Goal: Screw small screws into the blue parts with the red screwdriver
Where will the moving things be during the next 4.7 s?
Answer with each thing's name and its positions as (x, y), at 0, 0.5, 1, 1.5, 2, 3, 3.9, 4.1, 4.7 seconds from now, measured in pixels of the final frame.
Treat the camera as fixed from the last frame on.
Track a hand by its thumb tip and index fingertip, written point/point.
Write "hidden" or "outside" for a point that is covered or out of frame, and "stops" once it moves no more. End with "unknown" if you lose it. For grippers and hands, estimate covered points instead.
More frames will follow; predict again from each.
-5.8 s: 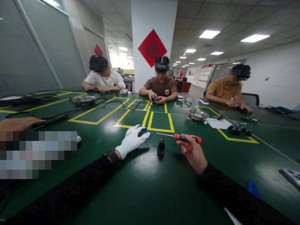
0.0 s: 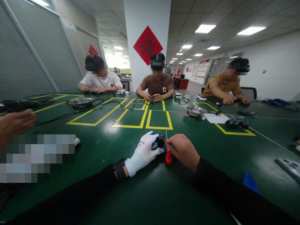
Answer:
red and black screwdriver: (168, 154) (168, 154) (168, 154) (168, 154) (170, 153) (195, 131) (190, 141) (192, 139) (192, 136)
left hand: (163, 149)/(163, 139) (163, 150)/(163, 139) (163, 152)/(163, 140) (163, 152)/(164, 142) (159, 148)/(159, 132) (162, 148)/(160, 130) (163, 149)/(164, 135) stops
right hand: (168, 145)/(167, 145) (168, 145)/(165, 146) (168, 147)/(165, 148) (166, 150)/(164, 150) (174, 147)/(165, 145) (188, 136)/(183, 134) (177, 145)/(175, 139) (181, 142)/(177, 138) (185, 134)/(185, 135)

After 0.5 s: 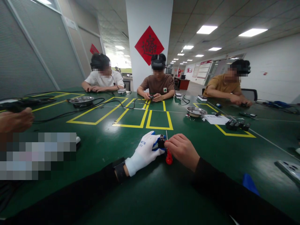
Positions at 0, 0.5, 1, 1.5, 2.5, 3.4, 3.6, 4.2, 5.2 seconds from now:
red and black screwdriver: (169, 156) (169, 156) (169, 156) (170, 153) (196, 131) (192, 141) (193, 139) (193, 137) (193, 135)
left hand: (163, 150)/(163, 139) (164, 152)/(164, 140) (164, 152)/(164, 142) (159, 148)/(159, 131) (162, 148)/(160, 130) (164, 149)/(165, 135) (166, 150)/(164, 135) (163, 149)/(165, 135) (164, 148)/(165, 139)
right hand: (168, 145)/(165, 146) (169, 147)/(165, 148) (167, 149)/(165, 150) (174, 147)/(165, 145) (188, 136)/(184, 134) (178, 145)/(175, 139) (181, 142)/(178, 138) (186, 134)/(185, 136) (185, 133)/(184, 135)

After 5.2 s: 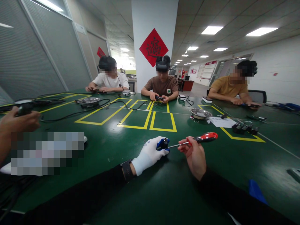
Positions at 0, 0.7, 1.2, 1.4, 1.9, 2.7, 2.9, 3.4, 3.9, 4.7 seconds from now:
red and black screwdriver: (198, 139) (208, 150) (202, 151) (202, 150) (203, 150) (194, 137) (202, 142) (201, 135) (199, 137) (200, 139)
left hand: (168, 151)/(169, 142) (169, 156)/(166, 131) (167, 155)/(167, 134) (168, 155)/(168, 134) (166, 153)/(168, 140) (170, 149)/(168, 144) (170, 149)/(168, 145) (170, 149)/(169, 144) (168, 148)/(168, 142) (167, 150)/(167, 140)
right hand: (190, 137)/(188, 139) (188, 147)/(187, 146) (184, 148)/(184, 147) (184, 148)/(184, 147) (185, 148)/(185, 146) (180, 142)/(182, 138) (181, 139)/(189, 142) (185, 139)/(186, 134) (184, 141)/(185, 136) (184, 140)/(181, 137)

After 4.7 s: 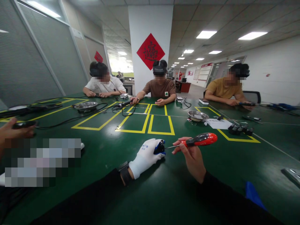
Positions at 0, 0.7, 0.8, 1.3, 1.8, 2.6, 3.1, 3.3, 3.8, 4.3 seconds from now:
red and black screwdriver: (196, 141) (194, 142) (193, 139) (198, 146) (196, 142) (194, 146) (197, 148) (199, 153) (197, 142) (199, 152)
left hand: (165, 153)/(165, 142) (166, 151)/(166, 144) (166, 151)/(166, 145) (167, 151)/(166, 145) (166, 154)/(166, 143) (167, 152)/(166, 145) (169, 153)/(167, 147) (169, 154)/(168, 147) (169, 154)/(167, 150) (169, 154)/(166, 150)
right hand: (181, 143)/(178, 140) (181, 146)/(181, 139) (183, 145)/(181, 137) (183, 146)/(183, 140) (183, 146)/(181, 138) (179, 150)/(180, 144) (179, 147)/(184, 146) (178, 149)/(181, 143) (183, 145)/(182, 138) (176, 150)/(179, 138)

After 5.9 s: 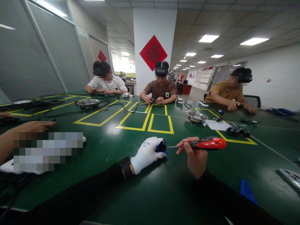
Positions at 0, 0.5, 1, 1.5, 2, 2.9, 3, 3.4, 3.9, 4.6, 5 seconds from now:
red and black screwdriver: (202, 144) (198, 147) (198, 148) (208, 142) (202, 142) (200, 149) (200, 149) (190, 131) (192, 143) (193, 135) (192, 133)
left hand: (166, 154)/(165, 142) (165, 153)/(165, 143) (167, 152)/(165, 144) (168, 155)/(164, 136) (167, 156)/(166, 137) (167, 154)/(166, 145) (167, 153)/(166, 146) (167, 152)/(164, 149) stops
right hand: (186, 142)/(184, 142) (181, 146)/(181, 145) (181, 146)/(181, 145) (198, 139)/(194, 141) (193, 139)/(191, 141) (183, 148)/(183, 147) (183, 147)/(183, 146) (182, 136)/(178, 133) (177, 144)/(178, 135) (179, 140)/(182, 135) (183, 138)/(182, 132)

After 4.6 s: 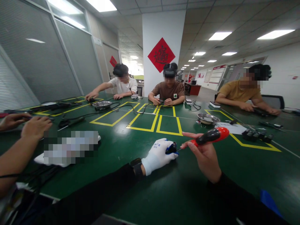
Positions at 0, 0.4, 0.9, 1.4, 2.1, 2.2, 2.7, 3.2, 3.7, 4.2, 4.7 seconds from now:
red and black screwdriver: (205, 138) (204, 136) (207, 139) (203, 145) (221, 143) (222, 141) (218, 140) (210, 139) (204, 140) (201, 140) (201, 140)
small black switch part: (172, 149) (172, 149) (171, 148) (172, 148) (172, 149) (171, 150) (171, 148) (124, 119) (127, 120) hidden hidden
left hand: (177, 155)/(175, 152) (177, 156)/(174, 152) (177, 155)/(174, 151) (177, 155)/(174, 151) (176, 156)/(176, 148) (177, 158)/(176, 144) (176, 157)/(173, 147) (131, 120)/(125, 117) (128, 124)/(127, 119) (127, 125)/(128, 120) (128, 124)/(132, 121)
right hand: (190, 143)/(193, 138) (194, 141)/(193, 135) (191, 143)/(193, 135) (189, 148)/(189, 141) (206, 144)/(199, 143) (213, 141)/(205, 139) (211, 139)/(206, 139) (205, 139)/(199, 140) (199, 140)/(195, 141) (196, 140)/(193, 142) (196, 140)/(192, 142)

